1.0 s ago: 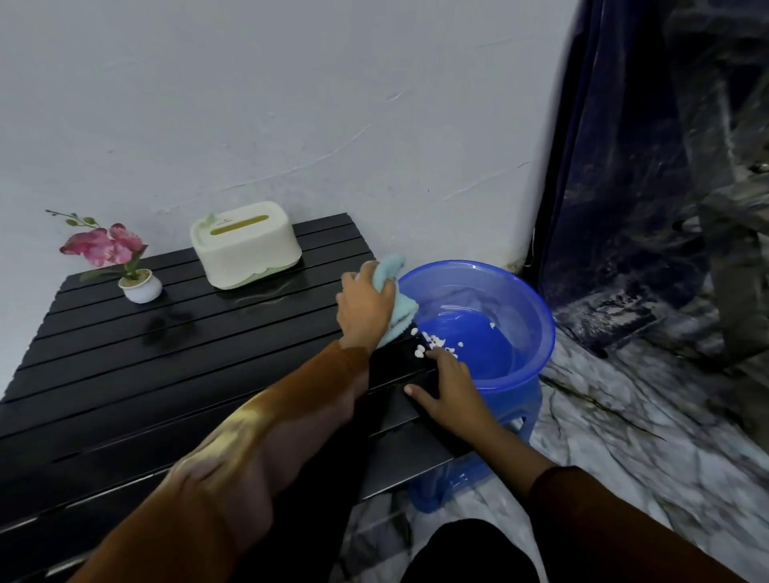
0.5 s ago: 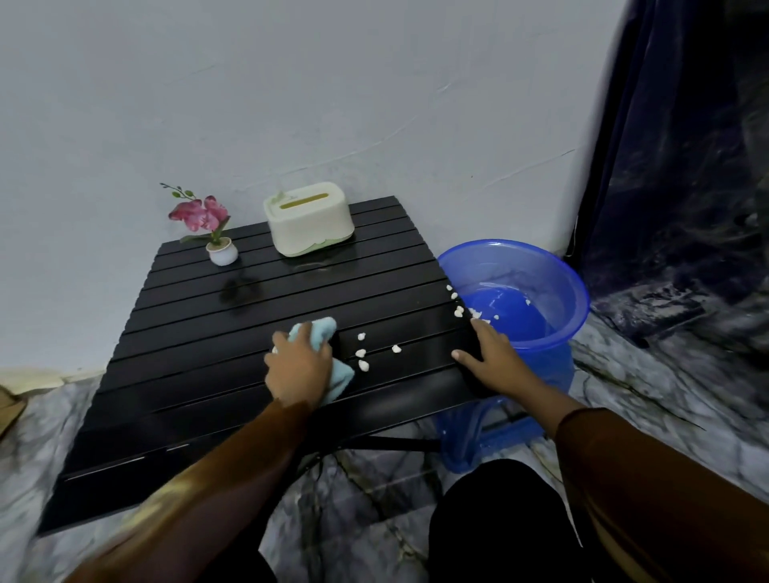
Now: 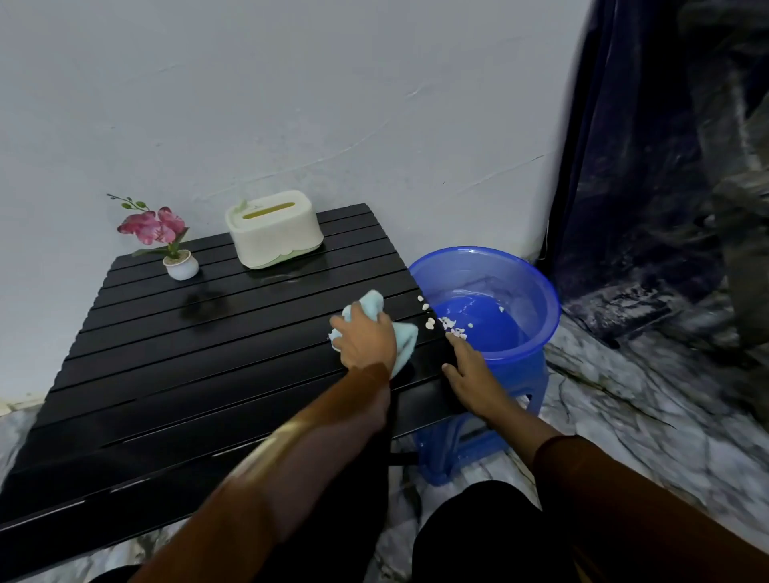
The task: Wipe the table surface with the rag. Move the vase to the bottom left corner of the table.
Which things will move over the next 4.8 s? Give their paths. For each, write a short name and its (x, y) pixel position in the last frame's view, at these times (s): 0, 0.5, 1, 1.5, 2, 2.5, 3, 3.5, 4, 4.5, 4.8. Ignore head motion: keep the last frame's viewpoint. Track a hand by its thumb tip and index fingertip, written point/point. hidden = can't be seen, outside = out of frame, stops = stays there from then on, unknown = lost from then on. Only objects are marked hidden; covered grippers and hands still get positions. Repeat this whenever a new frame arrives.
light blue rag: (382, 329) (347, 345) (419, 300) (399, 291) (249, 347) (79, 445) (82, 463) (83, 468) (69, 458) stops
small white crumbs: (433, 322) (399, 327) (462, 324) (446, 321) hidden hidden hidden hidden hidden hidden hidden
left hand: (380, 311)/(360, 305) (358, 331)/(336, 318) (428, 289)/(413, 280) (401, 272)/(382, 256) (248, 324)/(232, 307) (81, 427)/(70, 405) (83, 452)/(75, 419) (90, 424)/(72, 408) (56, 337)/(34, 332) (98, 328)/(76, 332) (98, 330)/(86, 334)
right hand: (444, 365)/(447, 333) (441, 357)/(446, 327) (439, 356)/(448, 325) (426, 352)/(434, 320) (397, 369)/(407, 329) (407, 365)/(409, 331) (407, 364)/(410, 330) (372, 356)/(382, 322) (176, 306)/(192, 282) (167, 283)/(200, 254) (163, 274)/(186, 257)

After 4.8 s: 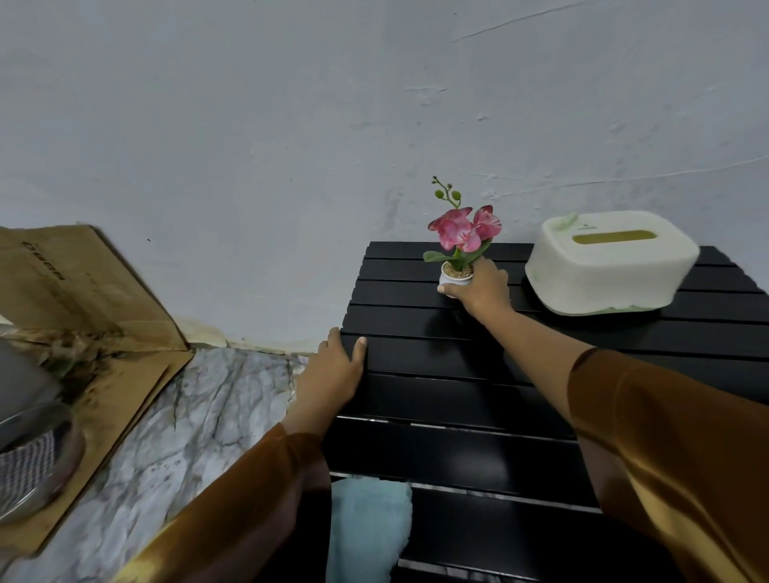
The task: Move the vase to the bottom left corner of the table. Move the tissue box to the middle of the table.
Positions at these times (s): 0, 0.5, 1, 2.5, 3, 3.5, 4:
small white vase with pink orchid: (459, 257) (489, 284) (524, 387) (518, 442) (511, 433) stops
left hand: (362, 338)/(341, 332) (367, 345)/(333, 328) (397, 440)/(354, 390) (594, 536)/(554, 525) (661, 356)/(576, 328) (629, 297)/(530, 262) (628, 298)/(561, 261)
right hand: (437, 285)/(461, 268) (464, 314)/(478, 300) (488, 425)/(517, 397) (680, 519)/(686, 462) (748, 383)/(756, 344) (660, 297)/(685, 248) (667, 297)/(669, 249)

